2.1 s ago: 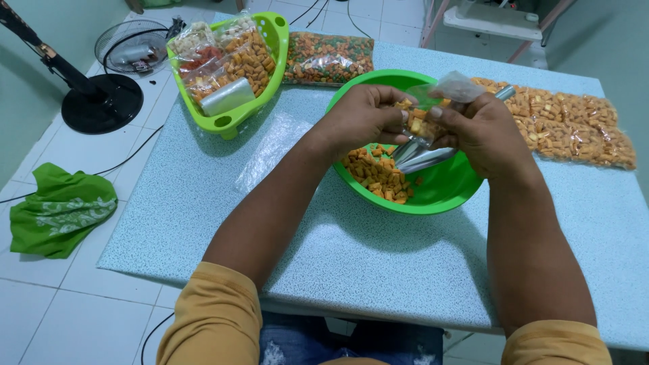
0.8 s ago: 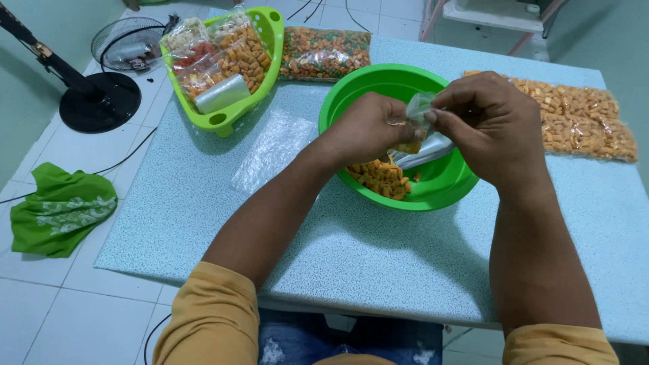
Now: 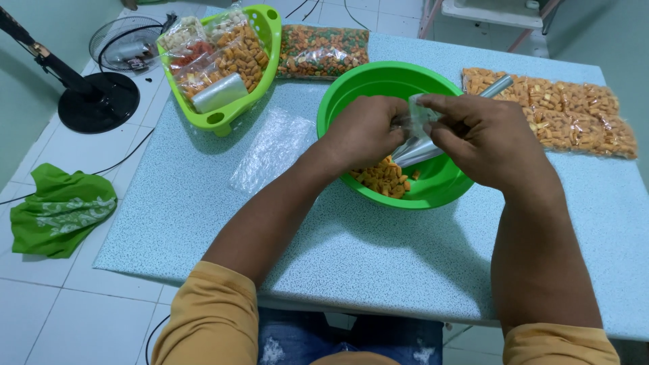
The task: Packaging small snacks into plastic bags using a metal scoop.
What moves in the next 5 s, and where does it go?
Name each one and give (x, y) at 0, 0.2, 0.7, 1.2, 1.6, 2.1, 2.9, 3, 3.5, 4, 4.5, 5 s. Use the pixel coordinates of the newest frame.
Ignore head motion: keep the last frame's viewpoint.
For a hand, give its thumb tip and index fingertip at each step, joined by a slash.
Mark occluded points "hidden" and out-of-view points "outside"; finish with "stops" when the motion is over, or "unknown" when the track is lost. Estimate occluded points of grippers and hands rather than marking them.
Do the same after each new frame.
left hand: (403, 131)/(408, 132) (405, 138)/(408, 138) (409, 145)/(413, 147) (405, 142)/(396, 152) (389, 89)/(396, 76) (395, 90)/(403, 83) (412, 141)/(421, 137) (413, 137)/(421, 136) (395, 95)/(403, 84) (398, 90)/(403, 72) (366, 220)/(374, 197) (373, 245)/(382, 220)
right hand: (433, 128)/(420, 100) (427, 127)/(418, 102) (435, 116)/(435, 109) (415, 132)/(414, 114) (502, 62)/(531, 44) (467, 77)/(472, 69) (431, 110)/(424, 102) (434, 112)/(433, 103) (503, 59)/(528, 38) (448, 94)/(453, 89) (439, 97)/(441, 113) (432, 129)/(433, 138)

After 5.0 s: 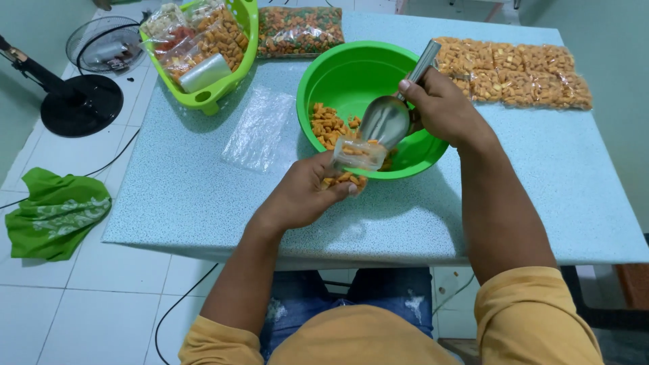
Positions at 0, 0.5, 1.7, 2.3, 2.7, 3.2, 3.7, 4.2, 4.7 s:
left hand: (356, 189)/(363, 166) (358, 236)/(363, 209) (354, 243)/(357, 217) (355, 220)/(356, 196) (365, 249)/(368, 233) (367, 240)/(372, 221) (359, 233)/(361, 217) (359, 234)/(364, 221) (359, 236)/(364, 223)
right hand: (402, 82)/(405, 92) (414, 93)/(416, 100) (385, 99)/(384, 106) (410, 78)/(405, 89) (430, 70)/(419, 84) (420, 62)/(408, 71) (357, 128)/(357, 110) (393, 92)/(394, 94) (401, 82)/(402, 90)

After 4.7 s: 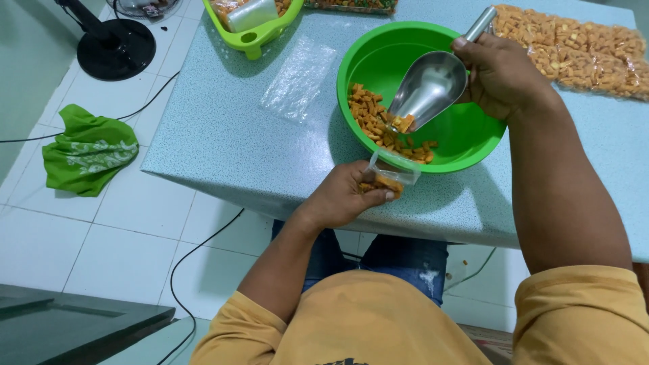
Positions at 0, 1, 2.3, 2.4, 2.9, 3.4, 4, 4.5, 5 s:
right hand: (457, 42)/(456, 51) (478, 49)/(472, 37) (440, 49)/(441, 56) (440, 49)/(441, 57) (475, 29)/(474, 38) (475, 14)/(455, 25) (405, 70)/(410, 51) (453, 44)/(452, 43) (447, 48)/(448, 55)

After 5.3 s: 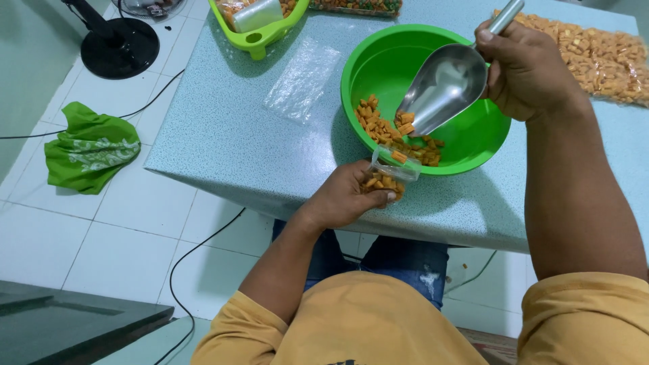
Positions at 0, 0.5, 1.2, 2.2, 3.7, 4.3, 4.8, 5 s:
right hand: (478, 35)/(477, 39) (489, 46)/(488, 26) (435, 79)/(437, 69) (417, 126)/(406, 115) (444, 46)/(460, 31) (450, 14)/(454, 20) (432, 30)/(432, 36) (424, 42)/(422, 48)

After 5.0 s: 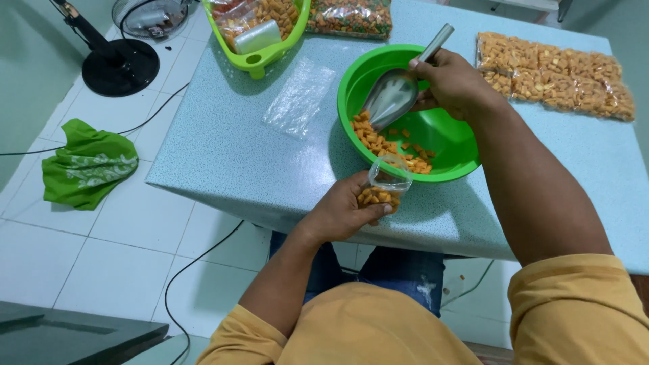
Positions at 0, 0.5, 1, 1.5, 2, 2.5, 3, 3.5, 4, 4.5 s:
left hand: (389, 209)/(395, 188) (388, 209)/(396, 186) (392, 206)/(394, 166) (398, 210)/(407, 190) (397, 205)/(406, 186) (399, 205)/(403, 189) (400, 203)/(403, 180) stops
right hand: (413, 63)/(411, 69) (426, 57)/(421, 68) (444, 49)/(443, 62) (472, 47)/(469, 61) (475, 56)/(467, 62) (484, 51)/(474, 47) (397, 81)/(395, 62) (387, 104)/(379, 81) (400, 73)/(399, 52) (414, 78)/(416, 65)

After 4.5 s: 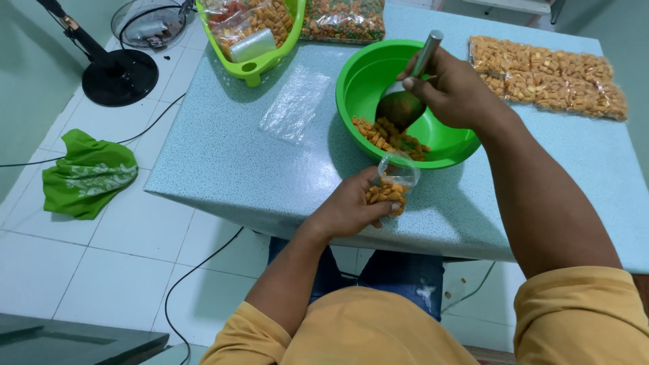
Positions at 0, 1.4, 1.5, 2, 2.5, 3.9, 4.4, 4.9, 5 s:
right hand: (407, 84)/(409, 71) (446, 62)/(447, 66) (439, 66)/(441, 69) (437, 67)/(441, 73) (437, 67)/(441, 73) (455, 54)/(458, 61) (467, 38)/(466, 32) (380, 83)/(387, 70) (376, 96)/(376, 82)

